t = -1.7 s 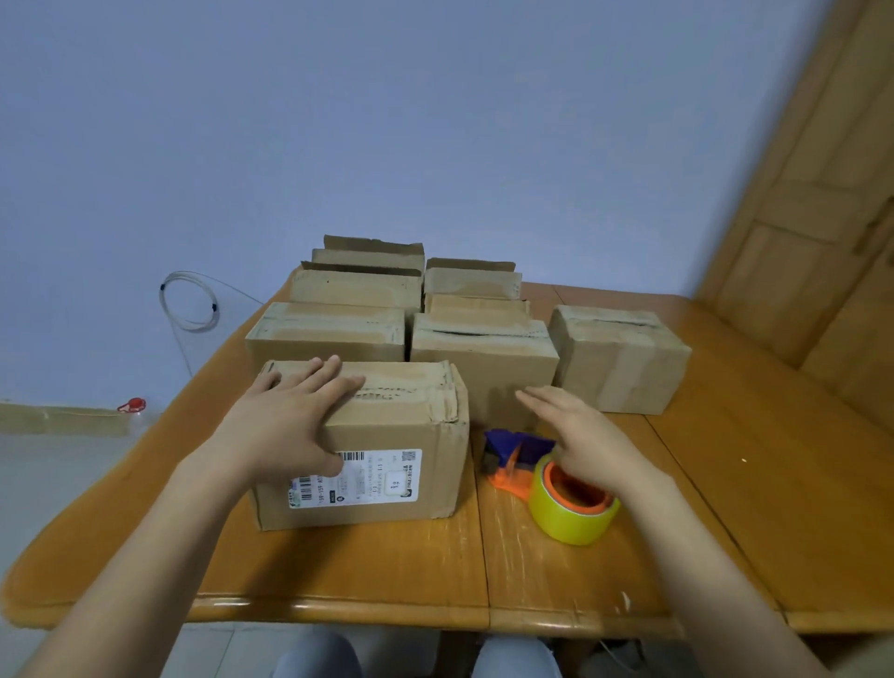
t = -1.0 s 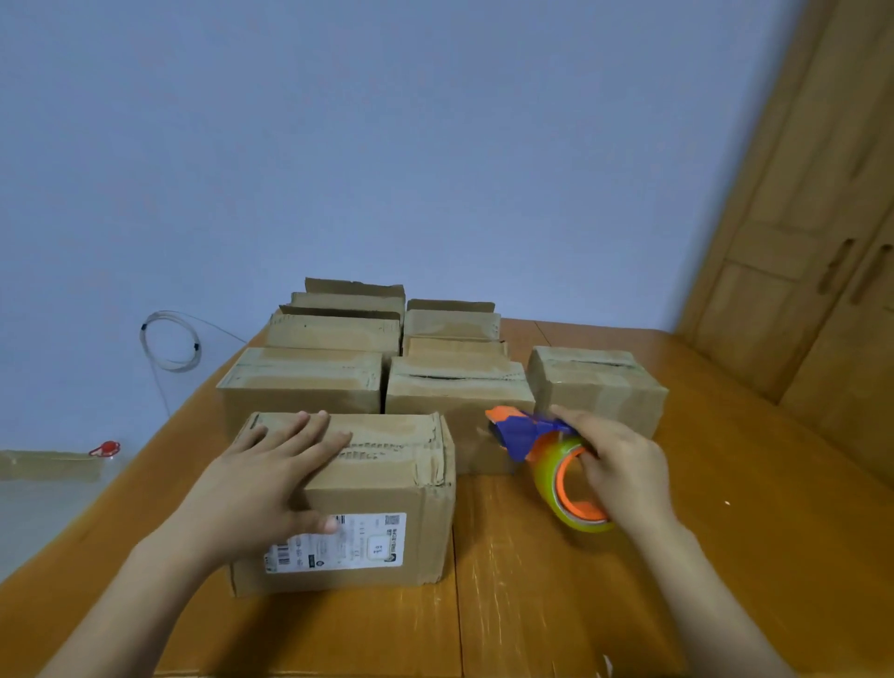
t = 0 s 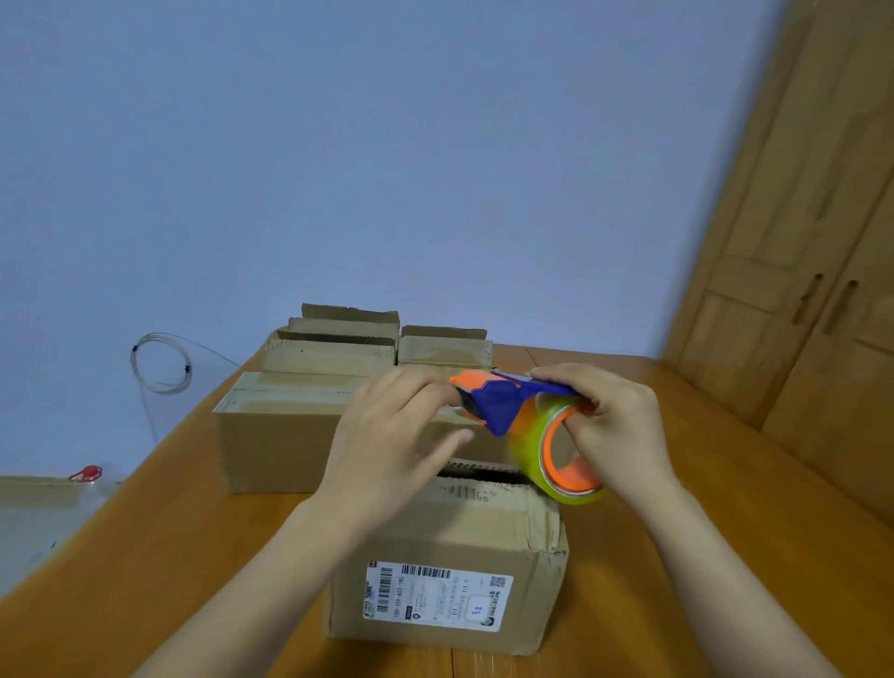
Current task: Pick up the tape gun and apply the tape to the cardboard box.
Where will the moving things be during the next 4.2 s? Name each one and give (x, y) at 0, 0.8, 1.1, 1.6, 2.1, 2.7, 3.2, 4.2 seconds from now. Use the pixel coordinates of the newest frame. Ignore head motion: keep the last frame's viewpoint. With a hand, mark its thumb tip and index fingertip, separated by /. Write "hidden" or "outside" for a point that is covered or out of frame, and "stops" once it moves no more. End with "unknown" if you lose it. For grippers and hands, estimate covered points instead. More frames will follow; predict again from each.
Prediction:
blue and orange tape gun with tape roll: (538, 431) (543, 405) (555, 413) (661, 436) (656, 426) (640, 420) (623, 449) (630, 501)
left hand: (467, 423)/(459, 400) (460, 368)/(445, 377) (462, 376)/(446, 383) (339, 377)/(325, 375) (359, 320)/(373, 347) (423, 407)/(433, 442) (334, 389)/(392, 429) (340, 409)/(364, 417)
right hand: (573, 415)/(532, 372) (583, 395)/(530, 332) (583, 400)/(535, 343) (687, 442)/(648, 375) (686, 430)/(655, 365) (667, 428)/(645, 362) (646, 454)/(623, 390) (662, 509)/(624, 444)

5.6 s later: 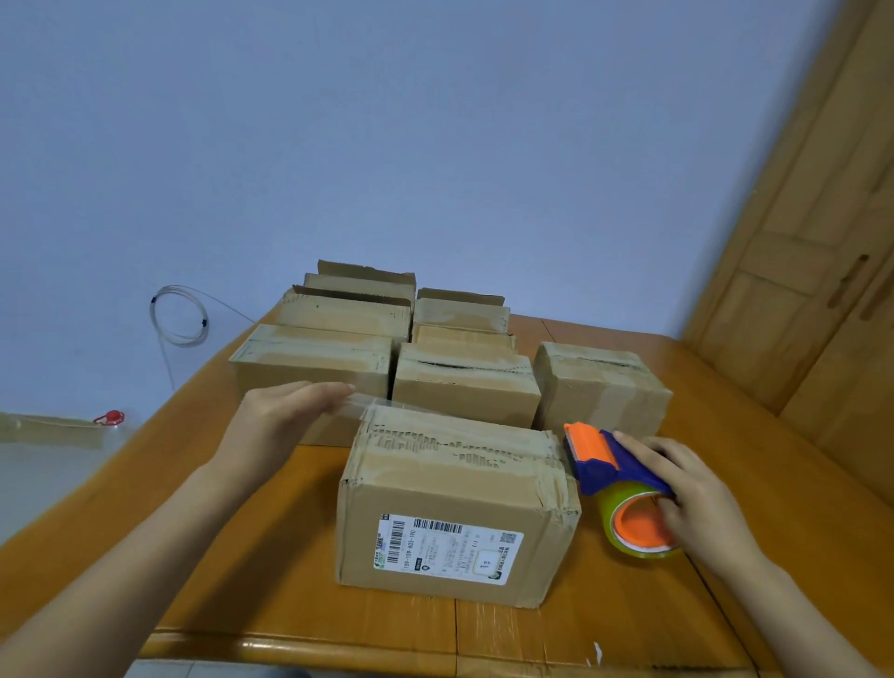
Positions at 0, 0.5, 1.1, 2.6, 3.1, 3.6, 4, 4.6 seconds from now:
cardboard box with white shipping label: (458, 503) (458, 503) (458, 503) (458, 503) (458, 503) (458, 503) (428, 506) (394, 503)
blue and orange tape gun with tape roll: (626, 489) (628, 488) (627, 486) (620, 490) (618, 493) (609, 503) (583, 508) (584, 452)
left hand: (338, 399)/(349, 386) (350, 401)/(363, 383) (349, 369)/(350, 375) (342, 404)/(322, 345) (346, 431)/(329, 395) (328, 474)/(323, 448) (517, 447)/(497, 379) (495, 491)/(471, 408)
right hand: (651, 505)/(617, 434) (655, 505)/(618, 432) (655, 500)/(621, 429) (645, 507)/(624, 427) (646, 509)/(623, 431) (636, 510)/(619, 446) (607, 519)/(602, 447) (624, 461)/(592, 388)

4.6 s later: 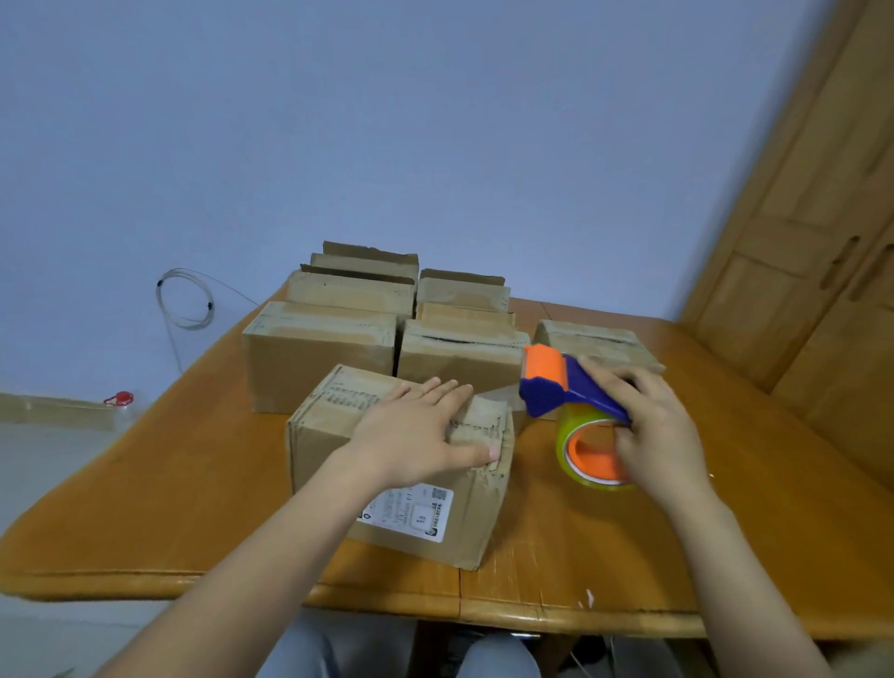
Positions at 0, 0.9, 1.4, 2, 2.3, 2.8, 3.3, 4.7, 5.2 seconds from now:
cardboard box with white shipping label: (401, 466) (398, 466) (395, 466) (389, 465) (389, 466) (392, 465) (386, 463) stops
blue and orange tape gun with tape roll: (580, 415) (571, 469) (541, 484) (554, 481) (565, 480) (544, 487) (559, 501) (567, 478) (610, 458)
left hand: (496, 448)/(473, 375) (494, 450)/(459, 378) (530, 455)/(488, 391) (515, 453)/(508, 386) (509, 447)/(515, 386) (512, 448)/(513, 388) (505, 444)/(513, 391) (512, 436)/(511, 396) (507, 440)/(520, 396)
right hand: (617, 424)/(588, 355) (593, 482)/(576, 412) (556, 501)/(561, 437) (567, 501)/(575, 437) (588, 501)/(588, 428) (565, 505)/(565, 436) (587, 522)/(573, 445) (594, 495)/(564, 422) (650, 472)/(618, 408)

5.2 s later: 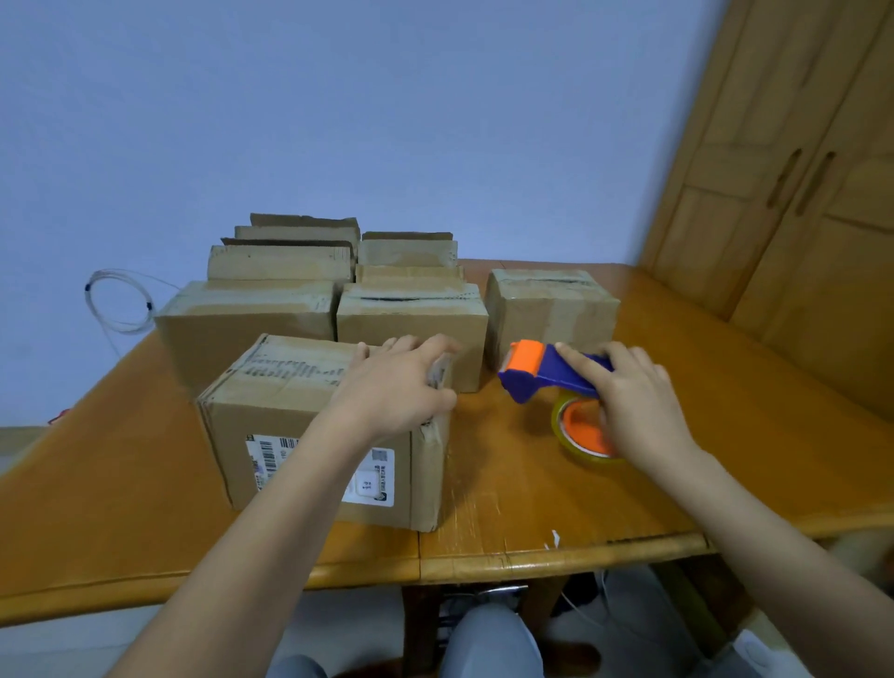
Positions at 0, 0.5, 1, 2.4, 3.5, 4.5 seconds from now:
cardboard box with white shipping label: (326, 431) (327, 431) (336, 433) (423, 466) (424, 447) (424, 442)
blue and orange tape gun with tape roll: (566, 396) (542, 433) (546, 426) (564, 318) (537, 300) (572, 292)
left hand: (451, 388)/(462, 342) (452, 397)/(447, 421) (397, 378)/(429, 342) (468, 323)/(436, 265) (448, 257)/(442, 267) (462, 350)/(464, 339)
right hand: (606, 403)/(568, 343) (556, 426)/(535, 402) (562, 426)/(545, 388) (579, 309)/(543, 274) (546, 284)/(521, 231) (592, 274)/(562, 225)

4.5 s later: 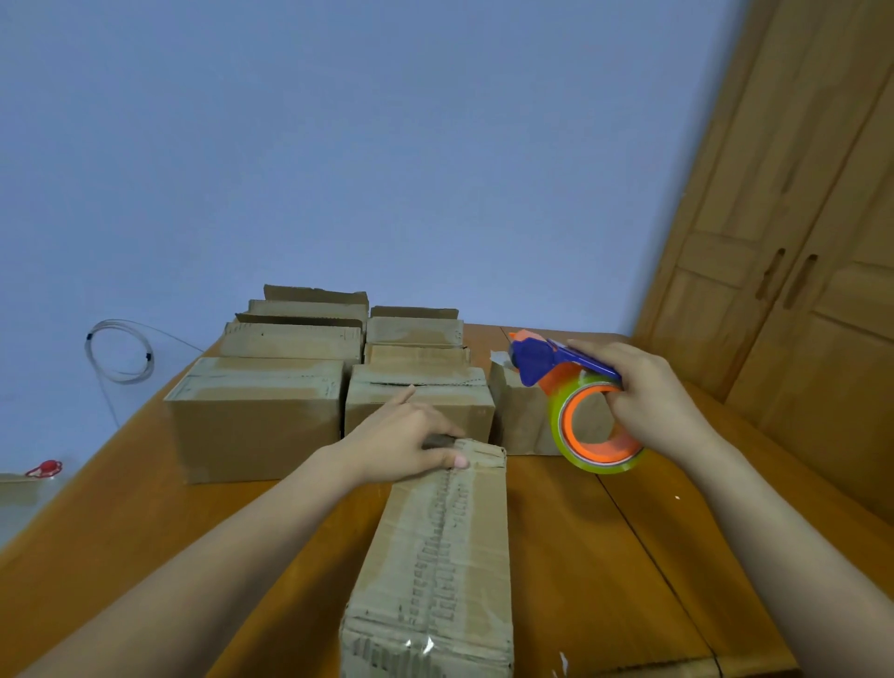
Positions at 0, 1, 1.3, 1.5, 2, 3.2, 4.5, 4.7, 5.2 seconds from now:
cardboard box with white shipping label: (433, 562) (432, 567) (432, 567) (432, 567) (432, 567) (432, 567) (432, 567) (432, 567) (408, 597)
blue and orange tape gun with tape roll: (580, 400) (562, 394) (552, 392) (549, 394) (545, 403) (587, 464) (565, 492) (568, 493) (553, 510)
left hand: (471, 455)/(472, 437) (437, 352)/(453, 359) (452, 375)/(470, 332) (466, 384)/(453, 357) (438, 371)/(448, 365) (384, 393)/(410, 390) (360, 496)/(372, 477) (362, 503)/(376, 476) (488, 449)/(449, 436)
right hand: (599, 383)/(570, 335) (578, 378)/(553, 327) (574, 380)/(550, 326) (566, 378)/(544, 323) (570, 391)/(541, 333) (618, 478)/(594, 413) (599, 514)/(574, 448) (603, 519)/(578, 449) (580, 536)/(568, 465)

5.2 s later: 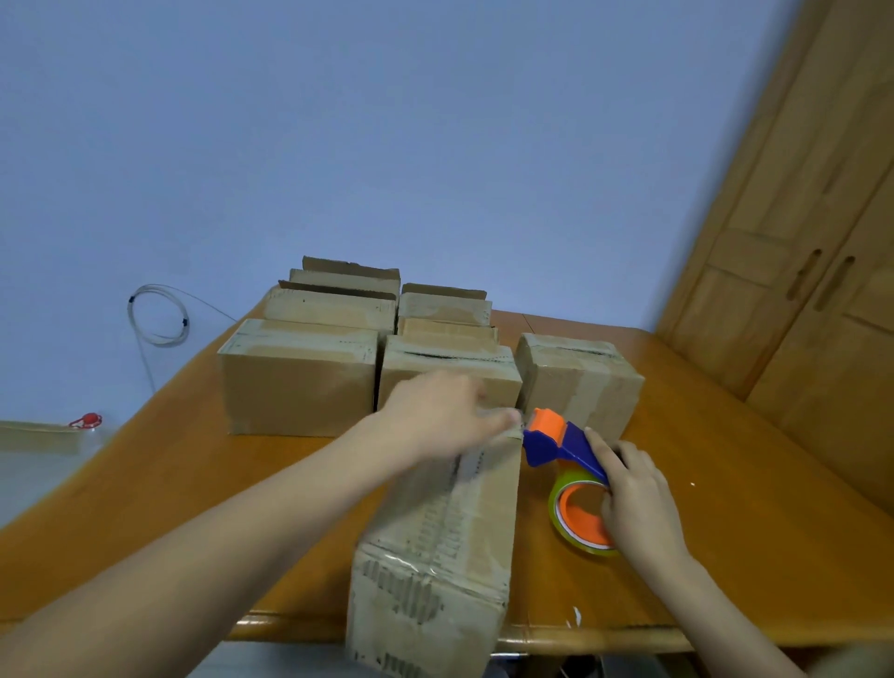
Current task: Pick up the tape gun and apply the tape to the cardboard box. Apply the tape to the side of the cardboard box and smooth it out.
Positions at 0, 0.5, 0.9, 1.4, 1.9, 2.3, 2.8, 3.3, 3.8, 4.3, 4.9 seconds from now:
cardboard box with white shipping label: (441, 538) (335, 504) (322, 487) (319, 483) (319, 479) (321, 482) (317, 485) (319, 483) (315, 481) (330, 478) (323, 479)
blue and orange tape gun with tape roll: (574, 481) (490, 518) (470, 508) (474, 519) (477, 534) (473, 539) (484, 532) (498, 509) (572, 499) (539, 510) (541, 527)
left hand: (523, 411)/(483, 400) (399, 476)/(445, 425) (415, 459)/(440, 401) (414, 458)/(439, 396) (413, 458)/(441, 395) (415, 454)/(440, 394) (455, 435)/(431, 399) (449, 427)/(432, 394) (446, 432)/(430, 390) (414, 492)/(442, 407) (414, 505)/(419, 417)
right hand: (598, 506)/(592, 439) (498, 563)/(523, 489) (471, 537)/(491, 461) (477, 548)/(491, 471) (480, 546)/(510, 486) (472, 548)/(496, 475) (499, 545)/(484, 457) (517, 512)/(487, 438) (608, 498)/(551, 430) (548, 497)/(540, 472) (432, 502)/(438, 425)

